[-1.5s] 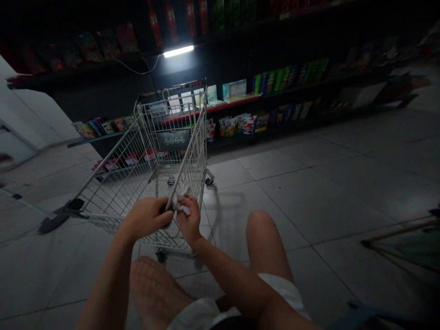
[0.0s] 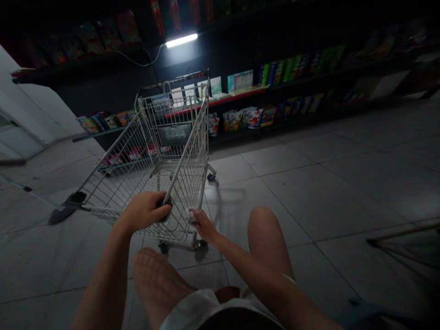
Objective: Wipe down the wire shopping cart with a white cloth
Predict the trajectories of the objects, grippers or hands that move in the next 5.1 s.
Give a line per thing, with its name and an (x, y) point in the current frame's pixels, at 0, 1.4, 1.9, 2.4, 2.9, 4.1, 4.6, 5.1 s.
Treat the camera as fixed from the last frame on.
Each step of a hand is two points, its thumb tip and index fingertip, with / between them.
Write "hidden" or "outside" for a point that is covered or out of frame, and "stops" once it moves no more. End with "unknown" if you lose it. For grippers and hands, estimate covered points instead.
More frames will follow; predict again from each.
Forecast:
wire shopping cart: (158, 161) (156, 162) (151, 163) (147, 165) (144, 165) (151, 159) stops
white cloth: (192, 216) (172, 233) (170, 214) (151, 203) (148, 200) (172, 217) (178, 214) (182, 212)
left hand: (169, 206)/(167, 209) (162, 193)/(159, 207) (128, 199)/(135, 200) (151, 218)/(126, 210) (152, 220)/(129, 210) (163, 185)/(161, 191) (162, 186)/(159, 192) (157, 176)/(161, 189)
right hand: (195, 218)/(189, 210) (175, 240)/(170, 234) (182, 212)/(166, 206) (149, 207)/(148, 207) (139, 197)/(137, 196) (173, 229)/(166, 218) (178, 220)/(176, 212) (176, 205)/(174, 198)

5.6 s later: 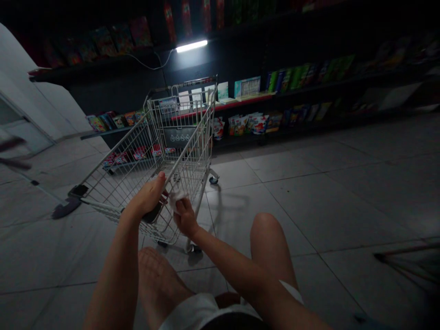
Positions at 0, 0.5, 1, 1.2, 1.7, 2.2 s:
white cloth: (177, 200) (169, 166) (163, 184) (171, 166) (179, 155) (190, 218)
left hand: (164, 173)/(173, 188) (161, 172)/(173, 189) (134, 166)/(150, 167) (136, 165)/(150, 166) (162, 173)/(163, 174) (171, 200)/(171, 189)
right hand: (175, 211)/(172, 197) (171, 184)/(169, 168) (173, 196)/(162, 187) (177, 177)/(165, 169) (182, 169)/(170, 160) (191, 219)/(187, 208)

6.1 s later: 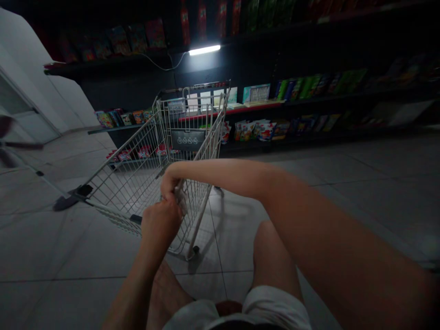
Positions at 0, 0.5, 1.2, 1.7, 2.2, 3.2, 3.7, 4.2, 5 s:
wire shopping cart: (168, 165) (169, 164) (179, 169) (194, 171) (204, 176) (211, 174) stops
white cloth: (179, 198) (179, 200) (178, 192) (174, 193) (184, 192) (201, 190) (207, 174) (219, 178) (222, 190)
left hand: (174, 203)/(169, 203) (170, 210)/(164, 209) (158, 218)/(146, 221) (153, 210)/(142, 221) (151, 207)/(140, 219) (152, 204)/(142, 209) (196, 192)/(184, 196) (196, 193)/(183, 198) (191, 194)/(178, 197)
right hand: (166, 196)/(168, 197) (163, 211)/(164, 209) (159, 185)/(167, 179) (172, 194)/(172, 187) (168, 176)/(178, 171) (191, 180)/(198, 180) (203, 179)/(203, 178) (205, 179)/(208, 183) (212, 188)/(208, 185)

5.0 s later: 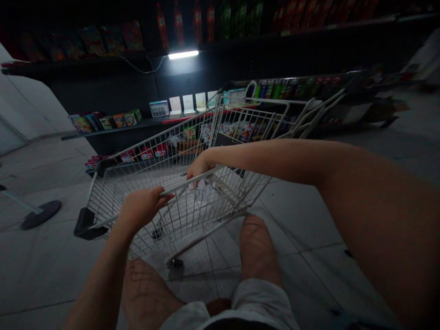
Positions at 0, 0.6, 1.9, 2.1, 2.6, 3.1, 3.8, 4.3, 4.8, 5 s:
wire shopping cart: (191, 172) (191, 174) (189, 176) (188, 176) (188, 176) (187, 172) (181, 169) stops
white cloth: (203, 191) (222, 156) (138, 200) (143, 230) (178, 194) (182, 199) (187, 196) (195, 184) (203, 176) (216, 157)
left hand: (173, 197)/(160, 201) (146, 207)/(132, 212) (131, 218)/(116, 224) (123, 224)/(120, 220) (167, 183)/(162, 188) (186, 174)/(175, 180) (165, 174)/(156, 181) (160, 175)/(151, 184) (155, 176)/(148, 186) (168, 164)/(162, 169)
right hand: (192, 189)/(190, 186) (230, 167)/(218, 163) (147, 216)/(139, 214) (154, 238)/(147, 238) (180, 204)/(174, 204) (188, 209)/(184, 208) (188, 201)/(185, 202) (199, 190)/(195, 190) (208, 182)/(202, 181) (215, 168)/(210, 163)

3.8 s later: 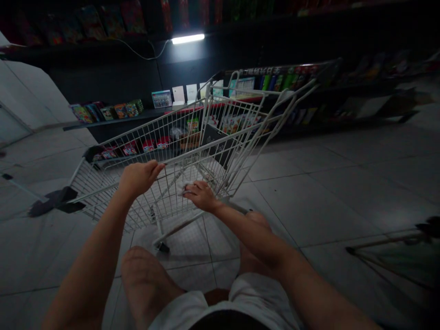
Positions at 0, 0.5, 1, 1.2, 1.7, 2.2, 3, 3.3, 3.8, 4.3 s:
wire shopping cart: (180, 163) (180, 163) (179, 164) (180, 161) (180, 159) (179, 161) (169, 165) (163, 167) (155, 169) (146, 169)
white cloth: (187, 191) (195, 179) (203, 171) (217, 151) (223, 155) (215, 196) (219, 184) (273, 103) (219, 158) (192, 206)
left hand: (164, 168)/(154, 176) (158, 169)/(150, 179) (153, 170)/(146, 180) (166, 158)/(161, 163) (214, 145)/(201, 153) (211, 146)/(200, 153) (202, 149)/(191, 157) (184, 155)/(175, 166) (208, 143)/(194, 147) (197, 144)/(186, 149)
right hand: (187, 196)/(185, 197) (199, 185)/(195, 186) (209, 177)/(202, 176) (216, 163)/(211, 157) (220, 167)/(216, 161) (225, 201)/(217, 196) (222, 186)/(216, 186) (265, 123)/(260, 109) (217, 173)/(212, 163) (194, 212)/(189, 207)

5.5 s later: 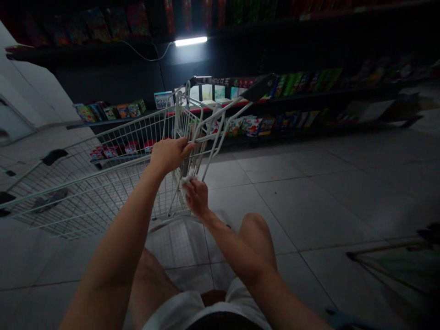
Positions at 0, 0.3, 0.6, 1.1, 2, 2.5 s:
wire shopping cart: (140, 169) (141, 167) (140, 168) (136, 168) (129, 176) (126, 182)
white cloth: (186, 183) (184, 214) (185, 210) (175, 206) (255, 86) (281, 72)
left hand: (193, 143)/(184, 148) (194, 143)/(183, 149) (194, 144)/(184, 149) (192, 144)/(182, 150) (189, 151)/(175, 160) (177, 162)/(161, 174)
right hand: (186, 191)/(182, 183) (184, 216)/(179, 213) (186, 214)/(183, 213) (181, 210)/(175, 209) (248, 107)/(250, 82) (304, 83)/(299, 55)

